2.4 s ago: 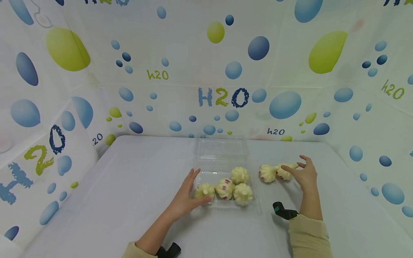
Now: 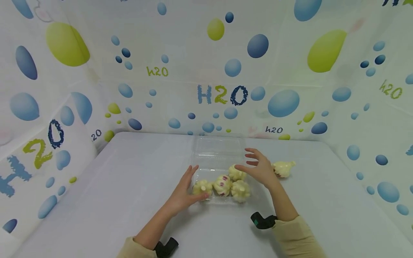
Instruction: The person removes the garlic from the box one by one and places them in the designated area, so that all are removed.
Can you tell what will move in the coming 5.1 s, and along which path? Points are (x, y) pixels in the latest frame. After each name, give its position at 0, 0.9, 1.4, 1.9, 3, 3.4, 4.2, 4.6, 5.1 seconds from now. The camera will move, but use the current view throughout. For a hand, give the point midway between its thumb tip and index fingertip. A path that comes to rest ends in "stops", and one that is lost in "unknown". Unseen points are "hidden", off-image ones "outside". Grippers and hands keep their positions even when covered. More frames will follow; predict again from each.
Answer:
cream garlic bulb: (237, 173) (237, 173) (232, 169) (231, 169) (244, 161) (250, 159) (269, 156) (278, 158) (294, 154)
right hand: (235, 157) (222, 166) (222, 166) (222, 168) (235, 160) (241, 157) (261, 155) (270, 155) (286, 151)

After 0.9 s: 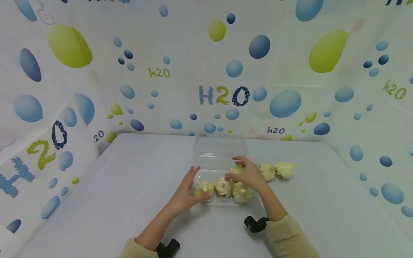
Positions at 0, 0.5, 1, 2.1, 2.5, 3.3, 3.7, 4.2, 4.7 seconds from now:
cream garlic bulb: (237, 171) (233, 170) (233, 170) (246, 162) (252, 160) (271, 157) (280, 159) (296, 155) (304, 157)
right hand: (224, 167) (223, 167) (223, 168) (237, 161) (243, 158) (263, 156) (272, 156) (288, 152) (298, 155)

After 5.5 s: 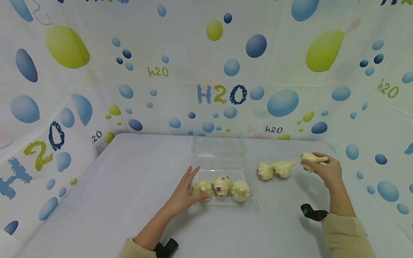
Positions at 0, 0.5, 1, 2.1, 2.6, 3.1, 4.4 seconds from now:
cream garlic bulb: (310, 161) (306, 166) (301, 170) (299, 171) stops
right hand: (302, 156) (297, 162) (292, 166) (291, 166) (296, 160) (297, 154) (271, 149)

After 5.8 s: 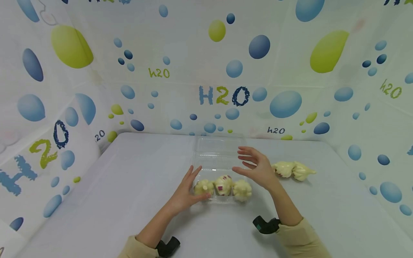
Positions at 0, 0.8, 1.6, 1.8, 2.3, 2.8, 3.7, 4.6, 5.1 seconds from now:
cream garlic bulb: (205, 188) (205, 188) (205, 188) (205, 188) (205, 188) (203, 187) (203, 183) (210, 172) (217, 170)
right hand: (231, 158) (213, 163) (200, 172) (199, 175) (194, 179) (192, 183) (194, 183) (202, 172) (208, 168)

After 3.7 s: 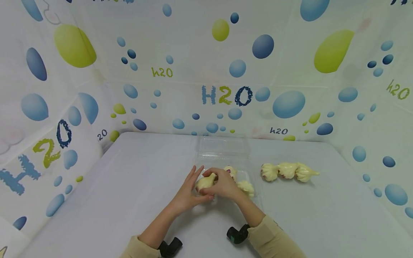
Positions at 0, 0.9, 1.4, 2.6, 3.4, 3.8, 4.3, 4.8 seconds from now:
cream garlic bulb: (206, 183) (213, 173) (220, 170) (238, 169) (254, 169) (261, 170) (267, 173) (269, 175)
right hand: (196, 183) (205, 172) (211, 168) (230, 168) (244, 167) (251, 169) (257, 171) (260, 173)

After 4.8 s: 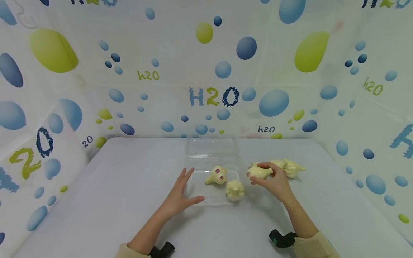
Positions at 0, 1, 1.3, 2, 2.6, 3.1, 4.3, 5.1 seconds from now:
cream garlic bulb: (257, 173) (263, 178) (263, 180) (259, 184) (257, 185) (257, 185) (254, 188) (254, 188)
right hand: (249, 171) (255, 175) (255, 176) (254, 179) (254, 179) (253, 180) (248, 167) (231, 167)

